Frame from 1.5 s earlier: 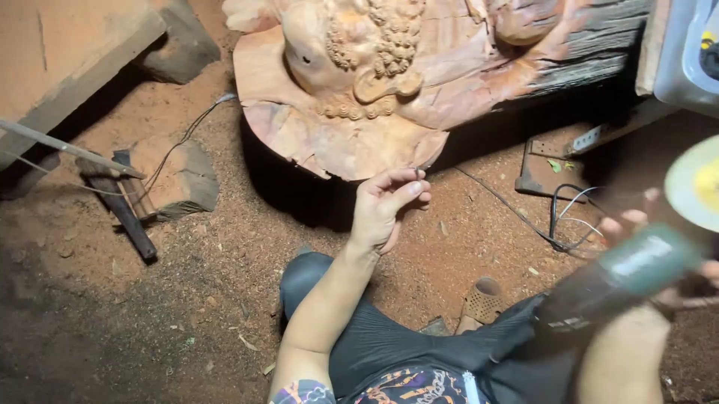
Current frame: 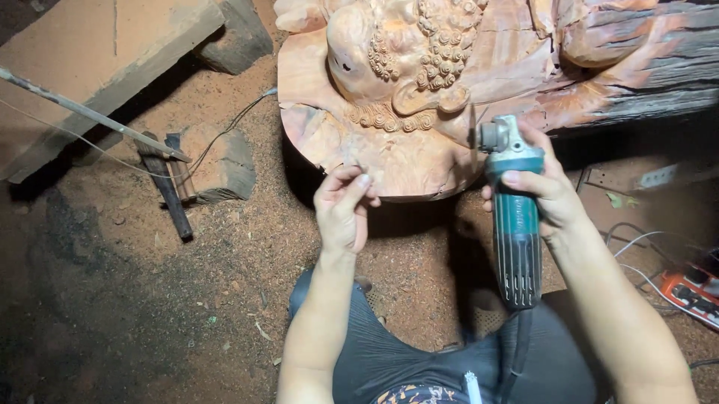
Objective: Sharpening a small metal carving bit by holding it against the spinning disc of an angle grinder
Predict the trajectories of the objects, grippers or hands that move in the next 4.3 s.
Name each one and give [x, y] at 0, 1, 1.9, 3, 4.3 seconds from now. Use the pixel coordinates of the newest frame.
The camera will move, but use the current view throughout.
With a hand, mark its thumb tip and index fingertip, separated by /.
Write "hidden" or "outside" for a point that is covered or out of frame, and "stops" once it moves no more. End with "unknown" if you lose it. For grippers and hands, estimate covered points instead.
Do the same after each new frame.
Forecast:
teal angle grinder with disc: [513, 202] [542, 125] [500, 209] [490, 207] [492, 212]
small metal carving bit: [366, 172] [384, 190] [423, 203] [432, 200] [429, 205]
left hand: [366, 177]/[360, 171] [388, 198]/[382, 194] [426, 215]/[420, 206] stops
right hand: [504, 180]/[520, 127] [497, 145]/[607, 91] [477, 244]/[540, 200] [467, 238]/[519, 196] [466, 253]/[515, 199]

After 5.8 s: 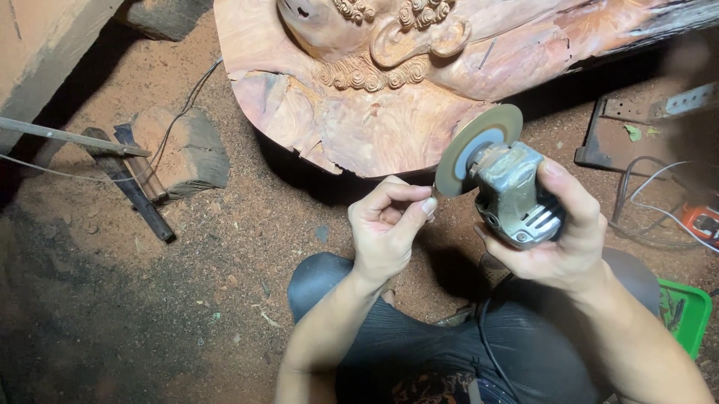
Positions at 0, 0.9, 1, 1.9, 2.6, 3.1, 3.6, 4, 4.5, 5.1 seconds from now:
teal angle grinder with disc: [508, 187] [514, 187] [509, 190] [515, 188] [504, 190] [526, 179] [517, 182] [508, 184] stops
right hand: [482, 232]/[552, 172] [487, 229]/[560, 173] [484, 236]/[549, 177] [486, 229]/[560, 175] [481, 234]/[541, 177] [494, 218]/[577, 166] [487, 218]/[562, 166] [484, 227]/[545, 170] stops

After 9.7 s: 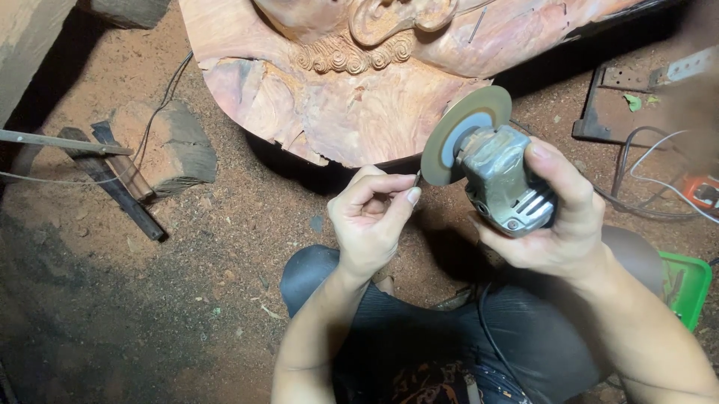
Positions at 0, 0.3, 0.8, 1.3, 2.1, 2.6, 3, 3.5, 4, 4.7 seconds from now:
teal angle grinder with disc: [498, 173] [517, 162] [515, 164] [497, 170] [523, 160] [506, 166] [491, 174] [494, 173] [494, 176] [500, 177]
right hand: [475, 219]/[538, 155] [486, 206]/[569, 140] [486, 205]/[564, 148] [478, 217]/[538, 152] [489, 204]/[572, 142] [480, 212]/[549, 152] [473, 214]/[529, 154] [474, 212]/[533, 152] [476, 221]/[534, 158] [480, 217]/[540, 161]

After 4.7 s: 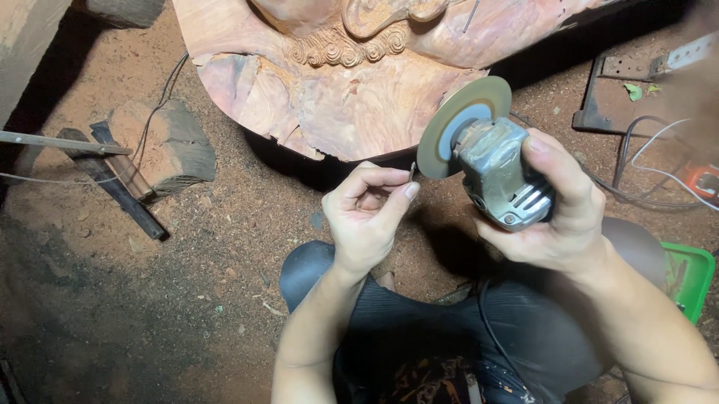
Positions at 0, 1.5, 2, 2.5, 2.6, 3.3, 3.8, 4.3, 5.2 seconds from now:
teal angle grinder with disc: [494, 166] [502, 164] [497, 167] [495, 169] [490, 170] [494, 168] [492, 169] [502, 164] [528, 151]
right hand: [476, 208]/[534, 148] [477, 208]/[547, 144] [474, 212]/[537, 147] [475, 210]/[536, 149] [474, 211]/[531, 150] [473, 210]/[534, 150] [474, 212]/[534, 151] [477, 211]/[545, 143] [489, 191]/[580, 131]

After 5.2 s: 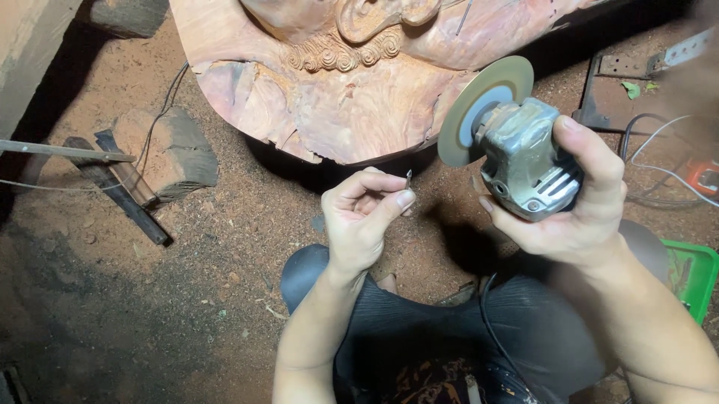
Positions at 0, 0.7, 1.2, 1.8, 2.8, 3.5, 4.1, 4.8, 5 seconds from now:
teal angle grinder with disc: [521, 151] [585, 123] [569, 122] [576, 108] [650, 134] [643, 119] [530, 157] [509, 163] [505, 167]
small metal carving bit: [409, 178] [460, 196] outside hidden hidden hidden hidden hidden hidden
small metal carving bit: [464, 18] [464, 18] hidden hidden hidden [441, 148] [410, 170] stops
left hand: [411, 193]/[404, 186] [451, 209]/[441, 206] outside unknown
right hand: [485, 192]/[571, 131] [538, 164]/[639, 101] [547, 161]/[596, 104] [550, 151]/[603, 84] [613, 150]/outside [572, 167]/outside [493, 209]/[590, 134] [479, 207]/[563, 146] [475, 213]/[554, 150]

